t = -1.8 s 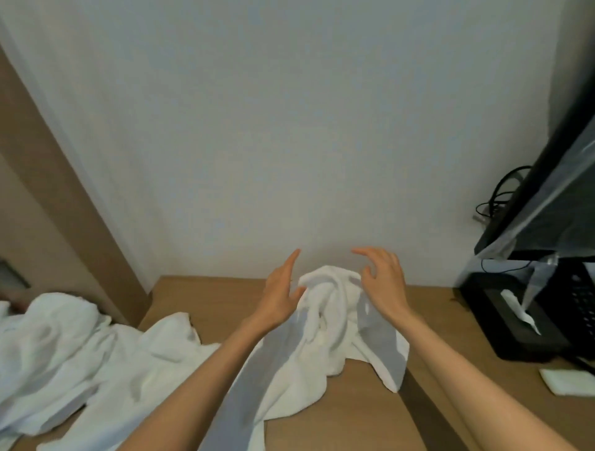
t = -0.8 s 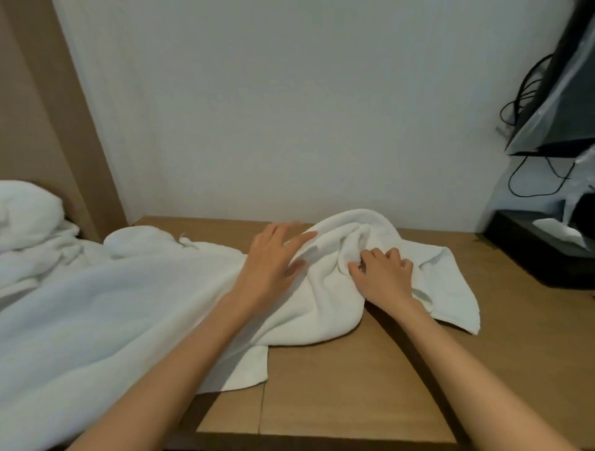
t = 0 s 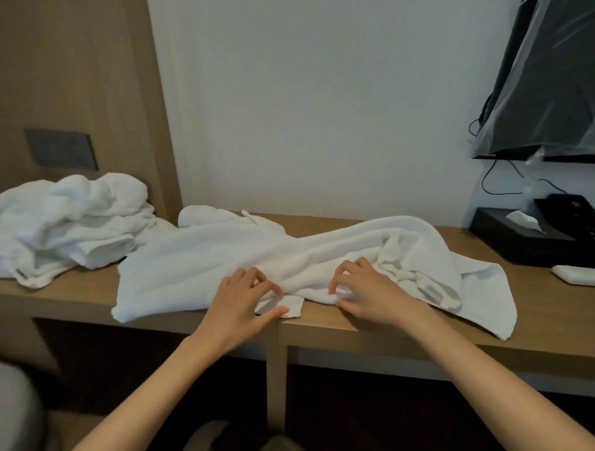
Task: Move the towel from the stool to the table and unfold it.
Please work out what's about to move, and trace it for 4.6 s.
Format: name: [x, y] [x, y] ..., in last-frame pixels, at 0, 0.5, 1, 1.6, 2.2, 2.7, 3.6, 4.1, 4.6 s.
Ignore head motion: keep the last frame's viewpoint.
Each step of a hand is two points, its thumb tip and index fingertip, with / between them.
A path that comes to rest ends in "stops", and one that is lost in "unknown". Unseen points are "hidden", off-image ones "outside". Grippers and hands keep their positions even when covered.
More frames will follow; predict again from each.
large white towel: [302, 265] [300, 266] [306, 283] [305, 260] [307, 208] [279, 219] [246, 248] [298, 253] [300, 254]
left hand: [287, 306]/[281, 291] [249, 243]/[244, 213] [284, 360]/[293, 306] [230, 211]/[224, 221] [186, 29]/[178, 56] [207, 153]/[202, 165] [195, 199]/[193, 199] [169, 246]/[145, 241] [128, 213]/[130, 208]
right hand: [333, 297]/[326, 289] [361, 182]/[357, 180] [362, 229]/[361, 228] [381, 225]/[382, 211] [411, 55]/[418, 38] [331, 149]/[329, 144] [278, 198]/[276, 189] [196, 314]/[192, 284] [273, 171]/[275, 187]

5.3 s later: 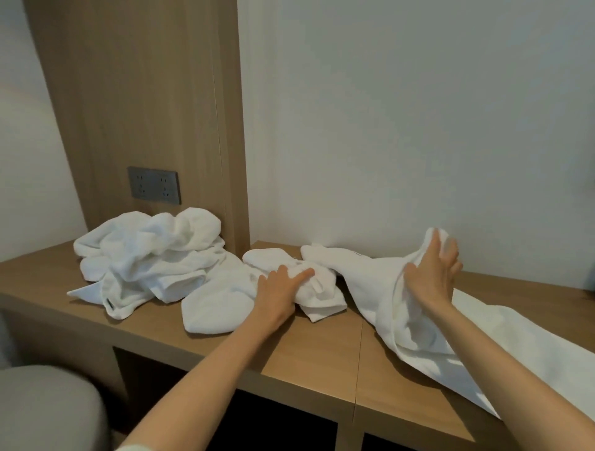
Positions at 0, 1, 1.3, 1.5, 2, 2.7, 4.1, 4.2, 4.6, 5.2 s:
large white towel: [437, 330] [339, 257] [339, 257] [339, 257] [339, 257] [496, 342] [403, 332] [402, 325] [405, 318] [382, 329]
crumpled white towel: [251, 290] [187, 231] [185, 235] [159, 231] stops
left hand: [291, 291]/[310, 262] [183, 236]/[180, 205] [186, 241]/[177, 210] [200, 234]/[199, 204] [353, 237]/[355, 212] [360, 262]/[348, 272] [261, 301]/[259, 290] [270, 299]/[268, 294] [275, 328]/[261, 310] [262, 317]/[244, 296]
right hand: [422, 262]/[438, 230] [204, 210]/[205, 187] [217, 226]/[213, 209] [248, 216]/[243, 199] [396, 228]/[388, 211] [421, 301]/[418, 291] [344, 322]/[340, 318] [349, 319]/[346, 316] [372, 319]/[361, 315] [393, 313]/[387, 300]

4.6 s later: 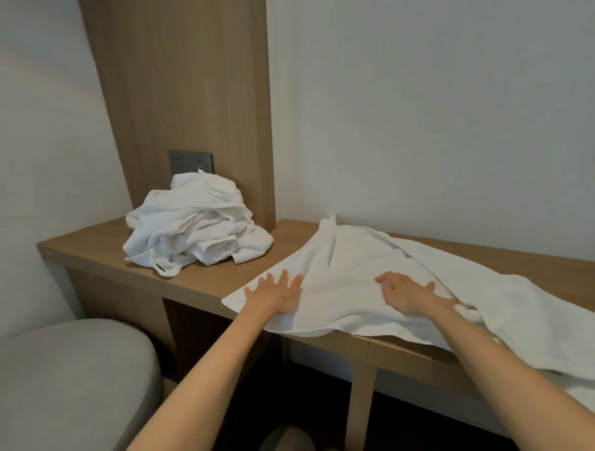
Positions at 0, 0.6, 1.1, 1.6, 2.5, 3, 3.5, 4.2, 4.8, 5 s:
large white towel: [418, 279] [396, 287] [420, 308] [444, 305] [459, 294] [464, 295] [456, 297] [435, 321] [412, 317] [412, 317]
left hand: [301, 284]/[288, 271] [290, 274]/[273, 258] [423, 285]/[416, 267] [422, 271]/[416, 256] [459, 255]/[450, 240] [455, 255]/[445, 242] [460, 245]/[457, 236] [432, 288]/[420, 271] [415, 251]/[408, 235] [393, 238]/[385, 228]
right hand: [388, 279]/[378, 278] [407, 273]/[402, 263] [489, 335]/[493, 306] [585, 225]/[561, 218] [485, 257]/[482, 250] [549, 256]/[557, 257] [506, 258]/[507, 250] [526, 314]/[542, 296] [466, 266]/[465, 251] [436, 254]/[435, 242]

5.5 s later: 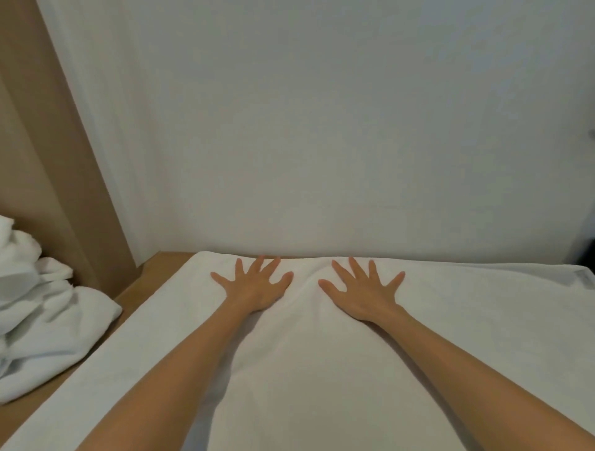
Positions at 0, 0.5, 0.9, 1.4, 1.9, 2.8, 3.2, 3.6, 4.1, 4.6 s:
large white towel: [325, 353] [319, 352] [304, 354] [294, 346] [355, 350] [387, 344] [371, 364] [371, 364] [364, 399] outside
left hand: [290, 272]/[276, 256] [271, 266]/[258, 249] [250, 271]/[220, 256] [233, 266]/[206, 252] [344, 276]/[332, 256] [380, 287]/[363, 263] [377, 278]/[363, 259] [416, 347]/[388, 312] [421, 357]/[396, 321] outside/[553, 450]
right hand: [322, 280]/[335, 259] [322, 285]/[333, 261] [282, 289]/[294, 265] [278, 286]/[289, 264] [384, 281]/[388, 260] [484, 269]/[513, 264] [480, 272]/[494, 255] [447, 350]/[440, 317] outside outside

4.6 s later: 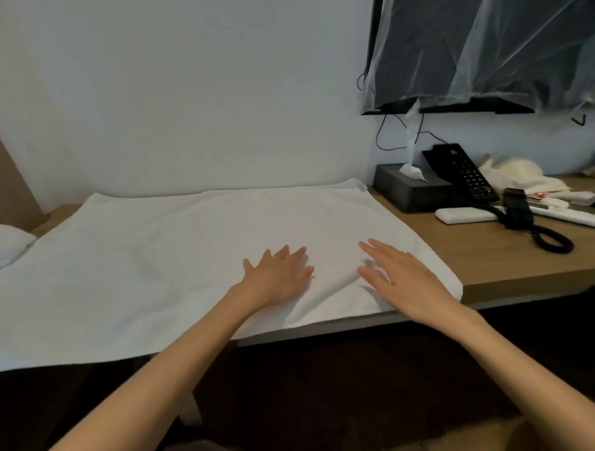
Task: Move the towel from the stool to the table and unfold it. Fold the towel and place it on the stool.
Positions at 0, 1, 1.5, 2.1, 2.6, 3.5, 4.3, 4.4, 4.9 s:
large white towel: [232, 260] [224, 260] [236, 260] [236, 260] [214, 267] [274, 257] [284, 253] [286, 254] [271, 261]
left hand: [310, 265]/[303, 244] [291, 274]/[282, 253] [218, 262]/[211, 240] [52, 300]/[53, 281] outside [166, 215]/[152, 232] [260, 292]/[256, 277] [261, 292]/[257, 278] [227, 245]/[218, 255]
right hand: [360, 268]/[357, 239] [425, 281]/[418, 273] [263, 265]/[263, 246] [225, 281]/[229, 260] [226, 279]/[229, 260] [243, 273]/[242, 260] [419, 289]/[438, 283] [417, 287]/[452, 288] [391, 238]/[431, 223]

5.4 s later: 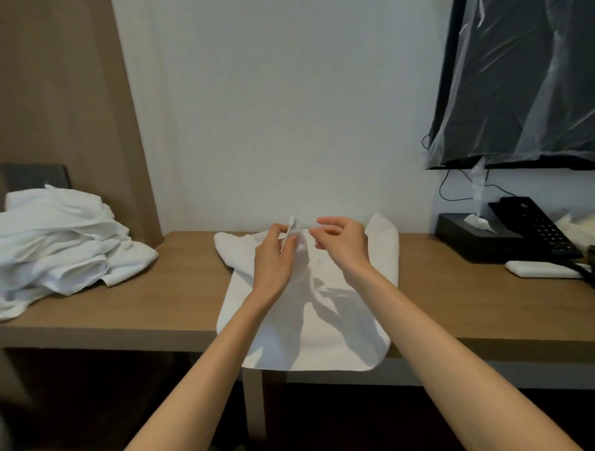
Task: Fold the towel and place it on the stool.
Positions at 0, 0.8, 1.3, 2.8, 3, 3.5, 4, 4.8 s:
large white towel: [311, 298] [309, 302] [310, 298] [291, 214] [263, 190] [247, 160] [224, 149] [262, 232]
left hand: [292, 231]/[292, 233] [258, 237]/[258, 241] [296, 207]/[293, 217] [240, 99]/[243, 99] [187, 55]/[190, 53] outside outside [83, 86]/[117, 100]
right hand: [313, 231]/[318, 223] [317, 271]/[325, 288] [301, 220]/[299, 227] [372, 211]/[368, 201] [371, 180]/[371, 193] outside outside [365, 101]/[364, 81]

